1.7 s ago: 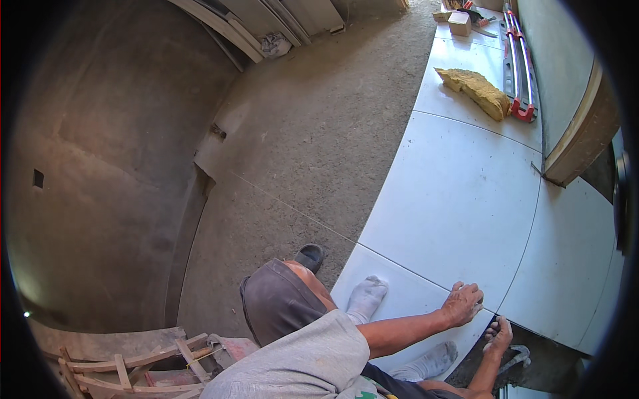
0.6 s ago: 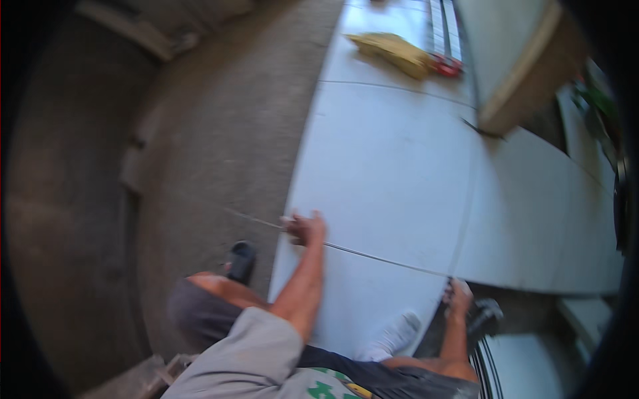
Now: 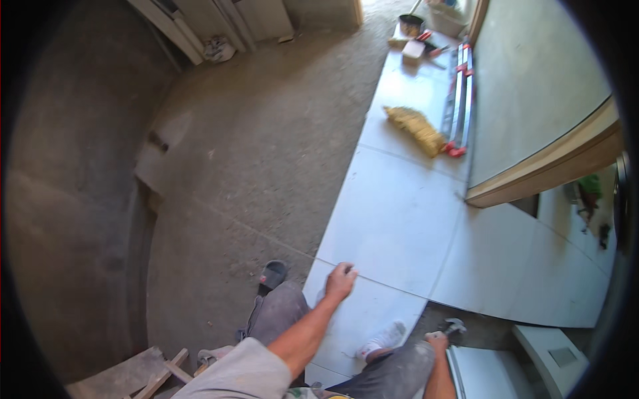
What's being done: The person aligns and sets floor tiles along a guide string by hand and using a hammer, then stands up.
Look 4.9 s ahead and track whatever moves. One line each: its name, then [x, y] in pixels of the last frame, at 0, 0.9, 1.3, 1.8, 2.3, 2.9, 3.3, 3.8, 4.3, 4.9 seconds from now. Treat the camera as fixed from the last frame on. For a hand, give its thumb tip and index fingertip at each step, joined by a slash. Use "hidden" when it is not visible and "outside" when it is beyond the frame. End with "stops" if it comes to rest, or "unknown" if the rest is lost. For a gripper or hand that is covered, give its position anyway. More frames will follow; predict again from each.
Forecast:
left hand: [359, 271]/[353, 266] [259, 350]/[263, 358] [270, 395]/[282, 394] outside outside outside outside unknown
right hand: [431, 336]/[433, 338] [374, 370]/[372, 367] [370, 395]/[372, 373] [305, 390]/[312, 380] [227, 386]/[236, 369] [200, 372]/[212, 354] [229, 379]/[242, 366] [232, 385]/[236, 375] [236, 346]/[270, 334] [294, 321]/[312, 304]

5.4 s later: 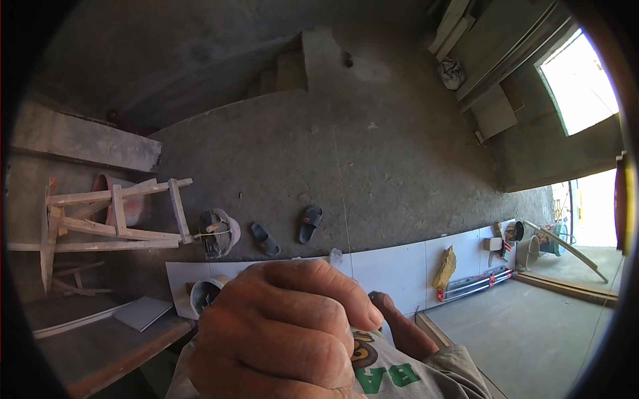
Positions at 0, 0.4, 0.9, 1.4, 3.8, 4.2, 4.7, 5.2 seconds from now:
left hand: outside/[343, 389] [382, 370]/[352, 367] [344, 350]/[325, 335] outside [298, 352]/[309, 353] [299, 321]/[307, 318] [343, 277]/[348, 274] [400, 257]/[401, 255]
right hand: [364, 300]/[368, 300] [359, 308]/[362, 310] [363, 301]/[364, 302] [313, 321]/[315, 323] [322, 323]/[327, 323] [325, 310]/[329, 310] [335, 299]/[334, 290] [386, 289]/[382, 297]

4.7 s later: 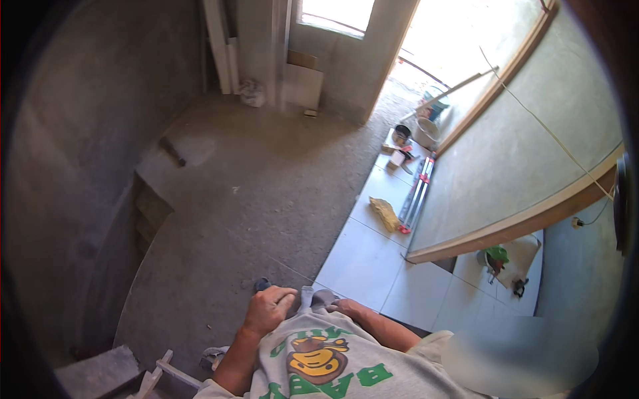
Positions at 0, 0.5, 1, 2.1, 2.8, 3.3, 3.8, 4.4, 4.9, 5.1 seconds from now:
left hand: [292, 297]/[294, 292] [317, 246]/[317, 244] [310, 146]/[311, 148] [204, 118]/[206, 121] [150, 121]/[153, 124] [144, 106]/[145, 109] [159, 122]/[160, 126] [215, 108]/[218, 112] [230, 113]/[232, 118] [238, 116]/[242, 120]
right hand: [331, 317]/[324, 312] [354, 273]/[360, 279] [351, 209]/[355, 217] [242, 112]/[243, 112] [199, 102]/[204, 103] [158, 107]/[160, 106] [148, 142]/[148, 143] [188, 140]/[186, 146] [196, 177]/[193, 185] [216, 191]/[214, 195]

